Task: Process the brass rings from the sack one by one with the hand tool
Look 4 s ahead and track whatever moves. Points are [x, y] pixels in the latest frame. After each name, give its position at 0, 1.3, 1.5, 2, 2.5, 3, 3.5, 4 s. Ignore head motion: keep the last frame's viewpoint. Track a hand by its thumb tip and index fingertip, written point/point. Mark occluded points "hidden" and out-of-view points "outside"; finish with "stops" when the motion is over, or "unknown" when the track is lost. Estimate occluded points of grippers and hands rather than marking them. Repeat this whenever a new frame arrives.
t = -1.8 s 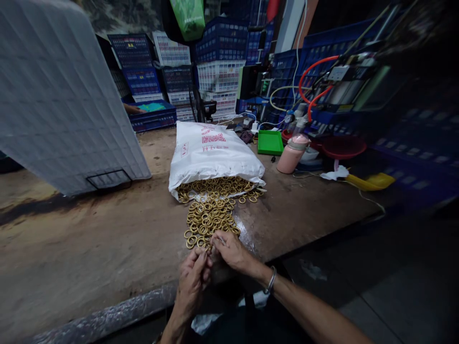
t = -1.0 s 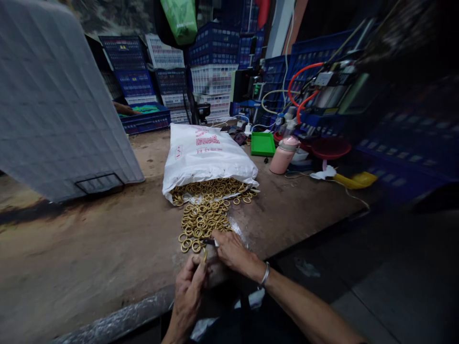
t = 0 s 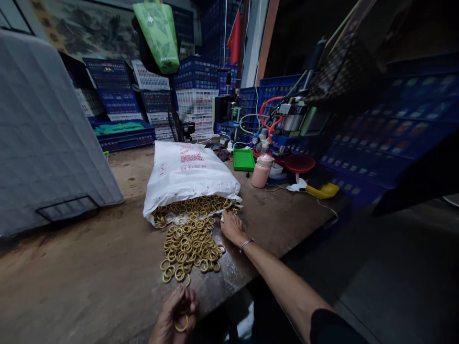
small knife with white handle: [221, 217] [195, 285] [192, 275] [191, 281] [191, 298] [191, 286] [188, 287] [197, 271]
brass ring: hidden [181, 299] [182, 290] [180, 294] [179, 297] [167, 330] hidden hidden
left hand: [185, 288]/[186, 297] [186, 302]/[186, 306] [187, 297]/[188, 299] [178, 294]/[181, 305] [178, 299]/[179, 304] [170, 324]/[178, 336] [160, 315]/[166, 316] [171, 288]/[173, 283]
right hand: [222, 222]/[222, 217] [187, 290]/[185, 290] [186, 285]/[187, 294] [181, 287]/[184, 295] [197, 306]/[188, 300] [196, 291]/[190, 283] [196, 283]/[189, 282] [182, 278]/[192, 279]

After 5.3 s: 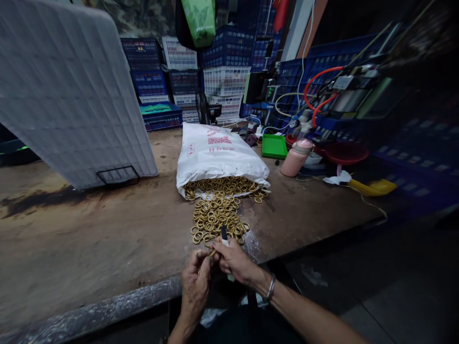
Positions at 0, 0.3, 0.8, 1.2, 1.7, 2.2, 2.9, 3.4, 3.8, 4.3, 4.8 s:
small knife with white handle: [225, 242] [222, 245] [218, 255] [214, 260] [211, 247] [211, 245] [222, 240] [217, 242] [218, 241] [212, 253] [200, 240]
brass ring: [212, 254] [210, 251] [209, 254] [207, 257] [195, 267] hidden hidden hidden hidden hidden hidden
brass ring: hidden hidden hidden hidden hidden hidden [206, 247] [207, 248] [208, 248] [205, 250] [188, 266]
left hand: [211, 256]/[211, 255] [211, 253]/[212, 257] [206, 255]/[206, 261] [207, 256]/[206, 262] [195, 262]/[204, 270] [190, 256]/[192, 259] [203, 248]/[205, 249] [206, 249]/[208, 258] [203, 250]/[205, 258] [202, 251]/[204, 261] [187, 262]/[193, 268]
right hand: [212, 242]/[215, 248] [211, 246]/[214, 253] [217, 255]/[212, 255] [221, 265]/[212, 257] [217, 251]/[212, 244] [216, 247]/[211, 244] [211, 247]/[215, 248] [207, 246]/[212, 250] [212, 243]/[212, 250] [218, 259]/[210, 253] [208, 244]/[204, 238]

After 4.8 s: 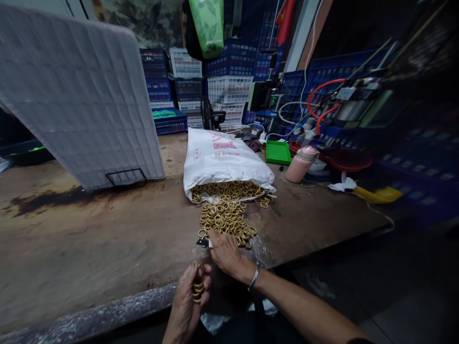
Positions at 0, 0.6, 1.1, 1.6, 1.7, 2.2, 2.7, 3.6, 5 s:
small knife with white handle: [208, 243] [206, 239] [213, 249] [226, 252] [228, 249] [235, 250] [228, 265] [213, 244] [228, 240]
brass ring: hidden [205, 244] [204, 251] [217, 257] [220, 257] [226, 257] [224, 258] [203, 276] hidden
left hand: [197, 264]/[203, 270] [195, 254]/[198, 258] [206, 254]/[208, 258] [223, 259]/[221, 265] [223, 257]/[223, 267] [226, 257]/[226, 267] [226, 260]/[223, 269] [202, 273]/[204, 269] [214, 243]/[214, 249]
right hand: [215, 247]/[211, 241] [214, 245]/[205, 236] [208, 253]/[206, 253] [220, 253]/[221, 257] [222, 251]/[222, 257] [230, 252]/[226, 256] [237, 270]/[225, 262] [221, 245]/[216, 239] [221, 242]/[219, 243]

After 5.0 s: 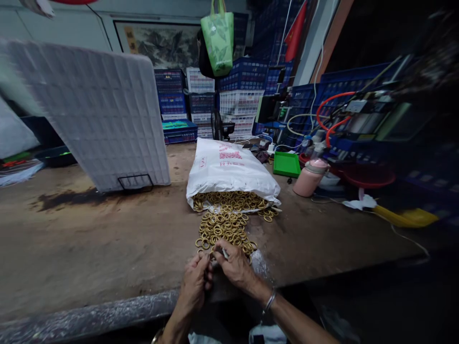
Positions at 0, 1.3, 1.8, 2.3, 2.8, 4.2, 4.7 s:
small knife with white handle: [224, 252] [226, 258] [219, 268] [215, 255] [216, 252] [234, 243] [230, 238]
brass ring: [212, 256] [215, 258] [214, 263] [203, 285] hidden hidden hidden
left hand: [209, 253]/[209, 261] [212, 262]/[210, 271] [214, 265]/[211, 272] [203, 279]/[208, 291] [196, 273]/[198, 280] [210, 244]/[211, 250] [220, 246]/[221, 244]
right hand: [216, 254]/[214, 255] [220, 258]/[217, 263] [226, 276]/[216, 267] [222, 262]/[217, 250] [220, 257]/[217, 248] [223, 241]/[222, 247] [221, 235]/[223, 245]

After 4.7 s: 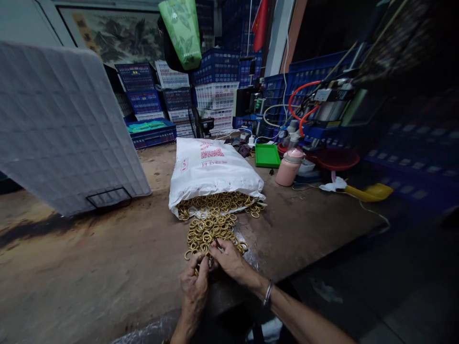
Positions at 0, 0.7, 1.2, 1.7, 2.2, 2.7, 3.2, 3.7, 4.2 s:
small knife with white handle: [219, 247] [222, 252] [214, 266] [208, 255] [213, 255] [214, 263] stops
brass ring: [209, 257] [209, 260] [206, 265] [200, 268] hidden hidden hidden hidden hidden
brass ring: hidden hidden hidden hidden [200, 268] [200, 264] [201, 268] [202, 269] [202, 280]
left hand: [209, 259]/[210, 256] [206, 263]/[207, 269] [206, 265]/[206, 270] [201, 270]/[201, 276] [195, 265]/[200, 271] [195, 269]/[196, 268] [202, 273]/[202, 271] [202, 271]/[204, 270] [199, 275]/[200, 275]
right hand: [209, 247]/[212, 256] [214, 251]/[212, 261] [221, 272]/[212, 266] [218, 262]/[212, 255] [201, 259]/[203, 274] [203, 262]/[205, 271] [200, 260]/[208, 274] [200, 262]/[211, 273] [199, 260]/[206, 275]

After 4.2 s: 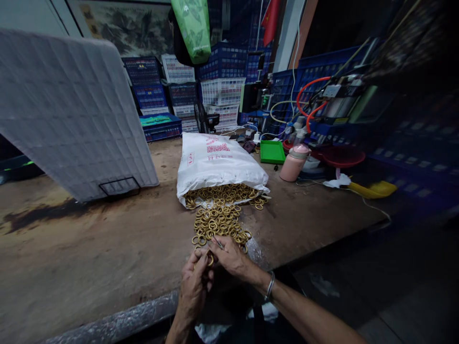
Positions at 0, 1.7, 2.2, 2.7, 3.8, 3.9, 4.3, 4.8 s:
small knife with white handle: [219, 244] [210, 240] [213, 239] [226, 243] [221, 243] [221, 244] [214, 257] [205, 252]
brass ring: hidden hidden hidden [216, 246] [210, 252] [211, 251] [207, 254] [190, 273]
right hand: [208, 241]/[214, 256] [213, 242]/[209, 233] [219, 240]/[213, 238] [218, 241]/[221, 251] [212, 244]/[215, 254] [214, 245]/[215, 254] [221, 261]/[212, 259] [210, 258]/[205, 251]

